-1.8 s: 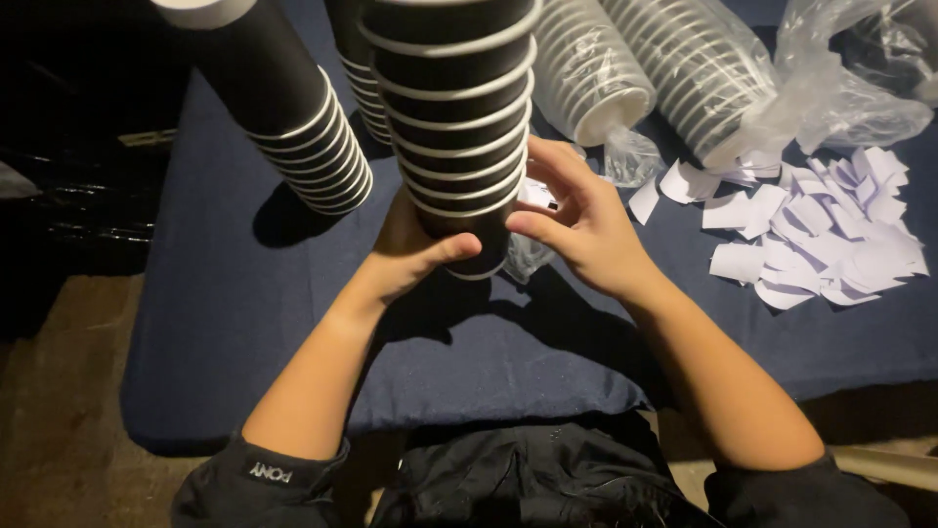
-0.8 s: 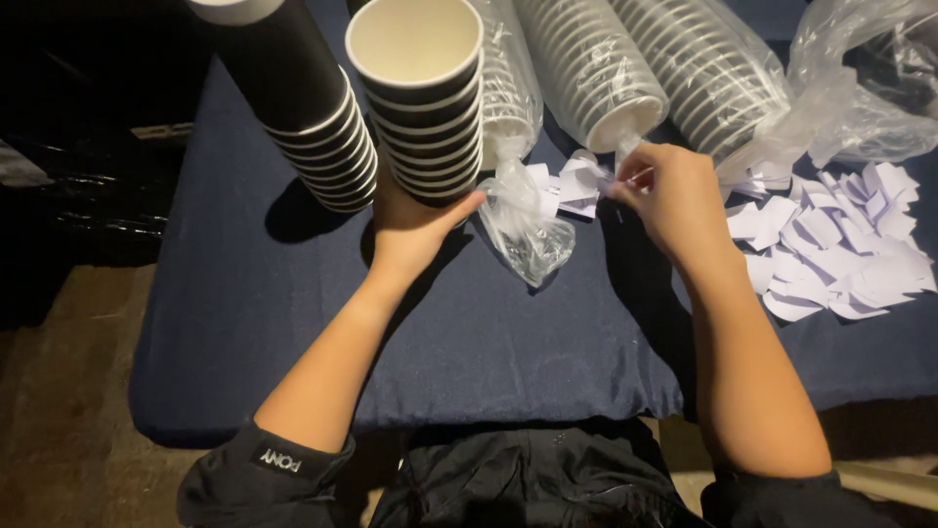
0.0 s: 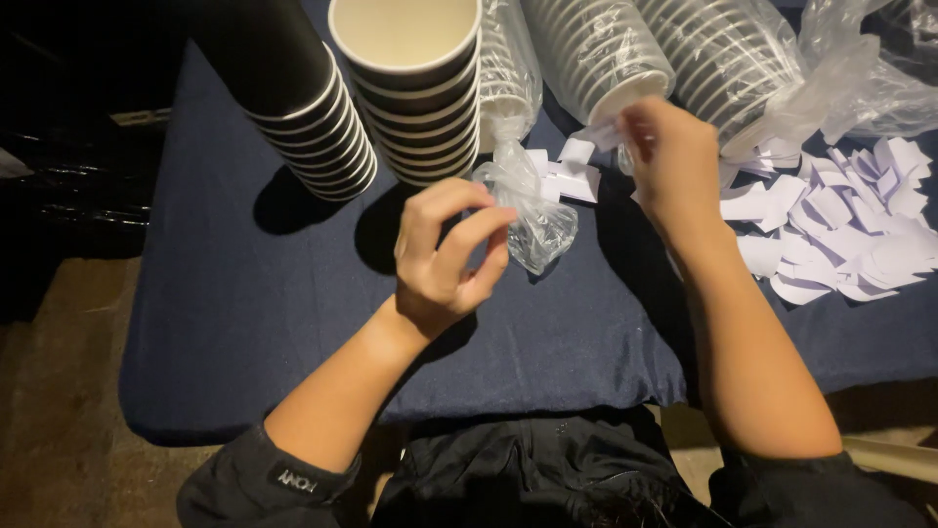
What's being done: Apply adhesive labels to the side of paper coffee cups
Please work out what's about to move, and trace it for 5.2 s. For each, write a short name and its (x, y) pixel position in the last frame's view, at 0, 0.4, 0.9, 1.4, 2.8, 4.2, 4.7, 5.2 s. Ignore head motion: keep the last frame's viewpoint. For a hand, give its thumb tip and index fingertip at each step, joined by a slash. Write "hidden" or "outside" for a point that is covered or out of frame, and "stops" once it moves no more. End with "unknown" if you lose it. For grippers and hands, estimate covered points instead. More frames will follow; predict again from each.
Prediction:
stack of black paper cups: (418, 95) (418, 95) (418, 95) (418, 95) (418, 95) (419, 88) (427, 80) (458, 83)
white MC logo label: (604, 132) (555, 211) (499, 193) (500, 174) (509, 173) (555, 149) (535, 181) (502, 199)
left hand: (505, 221)/(511, 209) (518, 242)/(540, 234) (506, 226)/(505, 214) (504, 212)/(512, 206) (528, 215)/(521, 202) (484, 168)/(354, 136) (494, 185)/(455, 130) (450, 155)/(446, 110)
right hand: (621, 133)/(615, 130) (552, 187)/(542, 168) (526, 214)/(519, 209) (518, 211)/(522, 195) (524, 206)/(528, 200) (575, 157)/(577, 163) (541, 188)/(547, 209) (524, 203)/(533, 211)

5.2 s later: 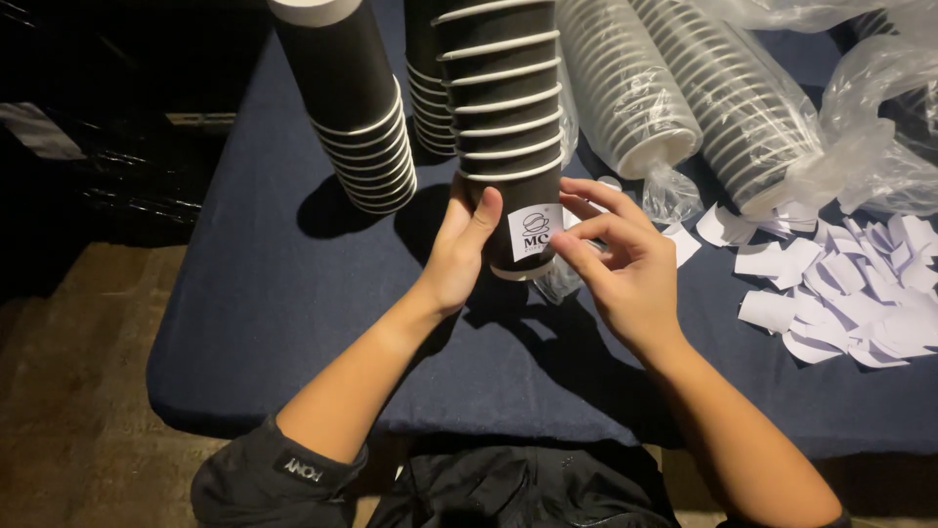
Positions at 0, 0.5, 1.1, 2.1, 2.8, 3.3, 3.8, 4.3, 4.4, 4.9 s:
stack of black paper cups: (507, 125) (511, 121) (525, 137) (573, 142) (620, 159) (544, 158) (449, 130) (454, 117) stops
white MC logo label: (535, 232) (539, 229) (549, 250) hidden (429, 138) hidden hidden hidden hidden hidden
white backing paper scrap: hidden hidden hidden hidden hidden hidden hidden hidden (654, 212) (584, 253)
single black paper cup: hidden hidden hidden hidden (334, 62) (576, 118) hidden hidden hidden hidden
left hand: (492, 187)/(489, 146) (505, 200)/(489, 151) (572, 274)/(506, 179) (572, 283)/(515, 178) (473, 190)/(326, 53) (595, 277)/(483, 24) (515, 165)/(376, 67) (549, 251)/(540, 233) (558, 256)/(563, 243) (560, 255)/(570, 249)
right hand: (556, 237)/(562, 246) (551, 234)/(564, 243) (581, 215)/(571, 227) (557, 258)/(614, 163) (555, 270)/(635, 131) (500, 297)/(527, 158) (594, 245)/(597, 238) (625, 239)/(622, 235) (628, 225)/(624, 218) (590, 227)/(580, 221)

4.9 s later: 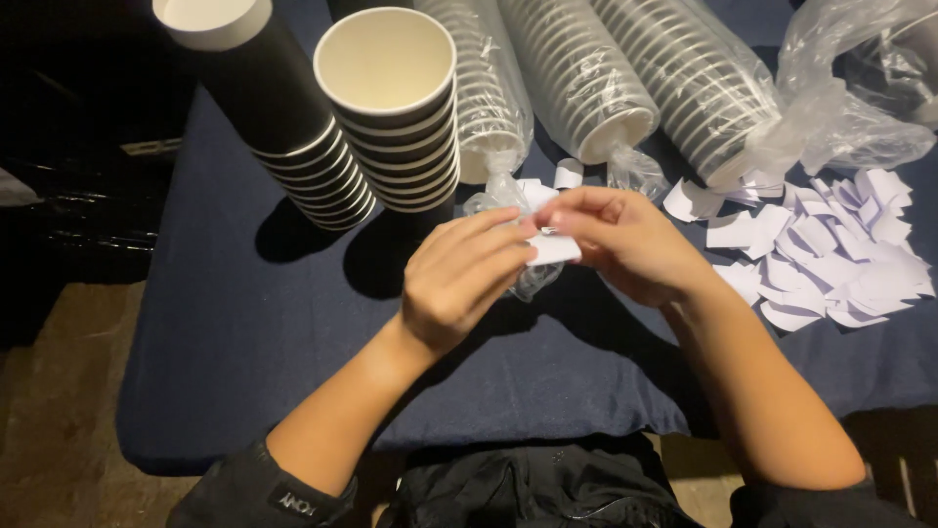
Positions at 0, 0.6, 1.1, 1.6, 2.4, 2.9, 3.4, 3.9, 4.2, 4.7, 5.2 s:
white MC logo label: hidden (570, 222) (566, 227) (585, 209) (543, 195) (538, 198) (538, 204) (541, 204) (544, 212) (548, 202) (576, 192)
white backing paper scrap: (553, 248) (656, 198) (684, 203) hidden hidden hidden hidden hidden hidden hidden hidden
left hand: (525, 255)/(535, 248) (554, 259)/(553, 231) (549, 235)/(548, 245) (564, 226)/(574, 218) (543, 243)/(557, 229) (537, 239)/(556, 227) (542, 245)/(556, 230) (555, 247)/(560, 231) (556, 237)/(550, 237) (526, 226)/(533, 247) (556, 290)/(500, 246)
right hand: (558, 219)/(547, 214) (663, 212)/(648, 188) (589, 239)/(578, 234) (592, 202)/(592, 188) (561, 234)/(563, 227) (559, 235)/(560, 226) (562, 233)/(562, 231) (563, 235)/(568, 232) (574, 238)/(577, 232) (661, 193)/(651, 192) (583, 206)/(590, 202)

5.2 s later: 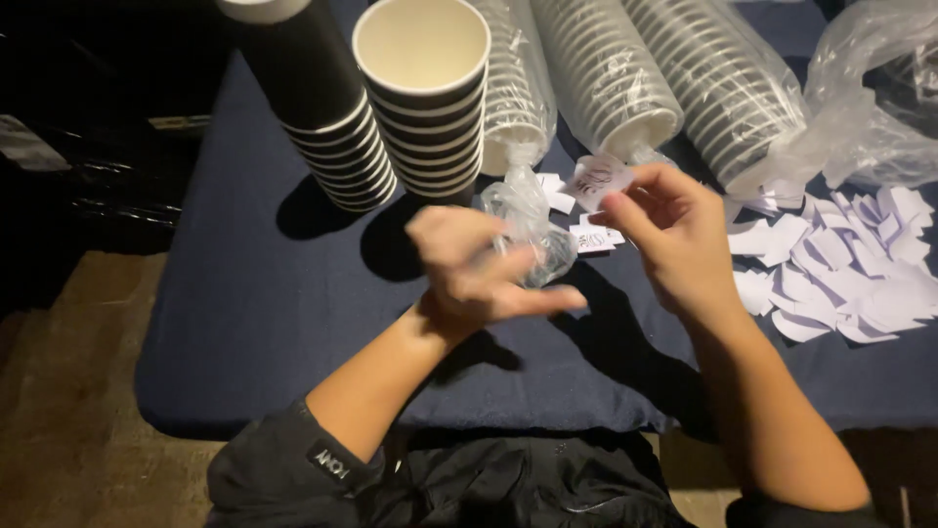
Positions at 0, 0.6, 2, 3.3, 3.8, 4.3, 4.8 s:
stack of black paper cups: (428, 106) (446, 85) (489, 124) (524, 143) (504, 134) (626, 150) (727, 89)
white MC logo label: (598, 182) (615, 174) (563, 230) (572, 253) (546, 249) hidden hidden
single black paper cup: hidden hidden hidden hidden hidden (541, 251) (407, 118)
left hand: (572, 278)/(519, 229) (503, 197)/(410, 131) (519, 246)/(518, 171) (549, 281)/(558, 221) (484, 245)/(539, 200) (579, 288)/(535, 192) (489, 180)/(347, 80)
right hand: (603, 198)/(611, 195) (602, 188)/(619, 169) (577, 219)/(586, 223) (612, 198)/(604, 161) (500, 269)/(578, 162) (546, 247)/(593, 160) (688, 132)/(712, 48)

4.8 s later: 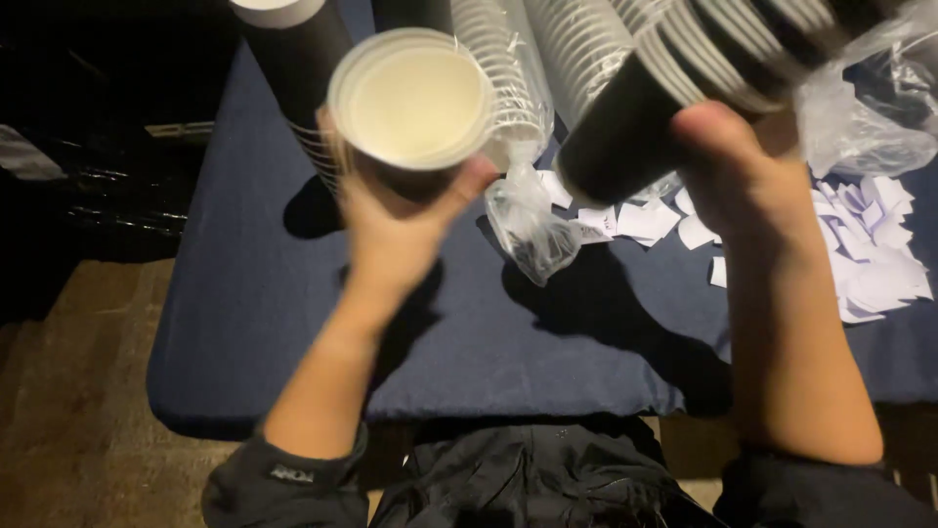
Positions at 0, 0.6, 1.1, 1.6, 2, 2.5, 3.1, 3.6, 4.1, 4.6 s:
stack of black paper cups: (703, 81) (541, 105) (455, 107) stops
white MC logo label: hidden hidden (554, 184) (556, 196) (539, 203) (505, 188) (503, 189) (504, 190) (506, 187) (534, 235)
left hand: (488, 171)/(354, 80) (547, 224)/(442, 35) (500, 209)/(432, 129) (529, 235)/(540, 226) (520, 229)/(524, 222) (505, 229)/(517, 213) (505, 234)/(518, 214) (507, 233)/(518, 215) (508, 228)/(519, 213) (522, 242)/(533, 239)
right hand: (671, 122)/(690, 45) (514, 212)/(521, 105) (552, 199)/(547, 176) (556, 190)/(576, 166) (552, 189)/(557, 174) (521, 225)/(523, 214) (524, 226)/(524, 218) (522, 227)/(521, 217) (525, 225)/(525, 218) (550, 240)/(550, 243)

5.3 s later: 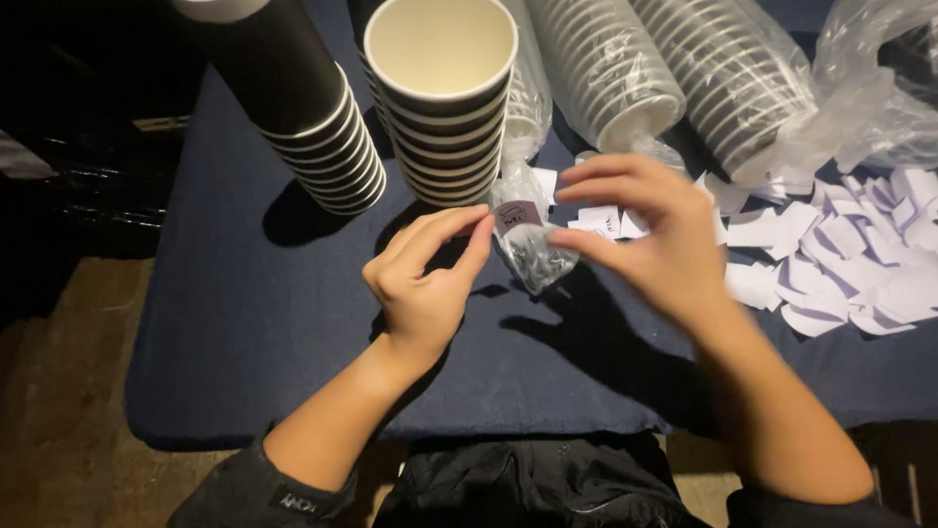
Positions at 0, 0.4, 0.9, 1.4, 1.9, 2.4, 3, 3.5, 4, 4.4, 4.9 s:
stack of black paper cups: (444, 103) (444, 103) (447, 105) (438, 108) (470, 115) (473, 122) (491, 138) (566, 129) (648, 153) (802, 108) (521, 194)
white MC logo label: (516, 220) (520, 215) (559, 184) (511, 239) (519, 218) (522, 226) (531, 249) (501, 218) (474, 190) (453, 167) hidden
single black paper cup: hidden hidden hidden hidden hidden hidden hidden hidden (522, 254) (357, 176) (459, 194)
left hand: (487, 214)/(482, 214) (499, 221)/(494, 217) (492, 195)/(410, 149) (438, 179)/(455, 148) (471, 194)/(484, 154) (475, 206)/(499, 163) (436, 218)/(541, 180) (544, 273)/(469, 154) (559, 309)/(534, 190) (456, 233)/(396, 172) (413, 207)/(412, 130)
right hand: (560, 225)/(566, 197) (531, 216)/(541, 202) (565, 181)/(564, 189) (520, 233)/(525, 237) (537, 205)/(543, 207) (520, 209)/(567, 190) (495, 249)/(580, 168) (530, 275)/(583, 127) (537, 259)/(582, 152) (661, 179)/(772, 48) (545, 253)/(578, 153)

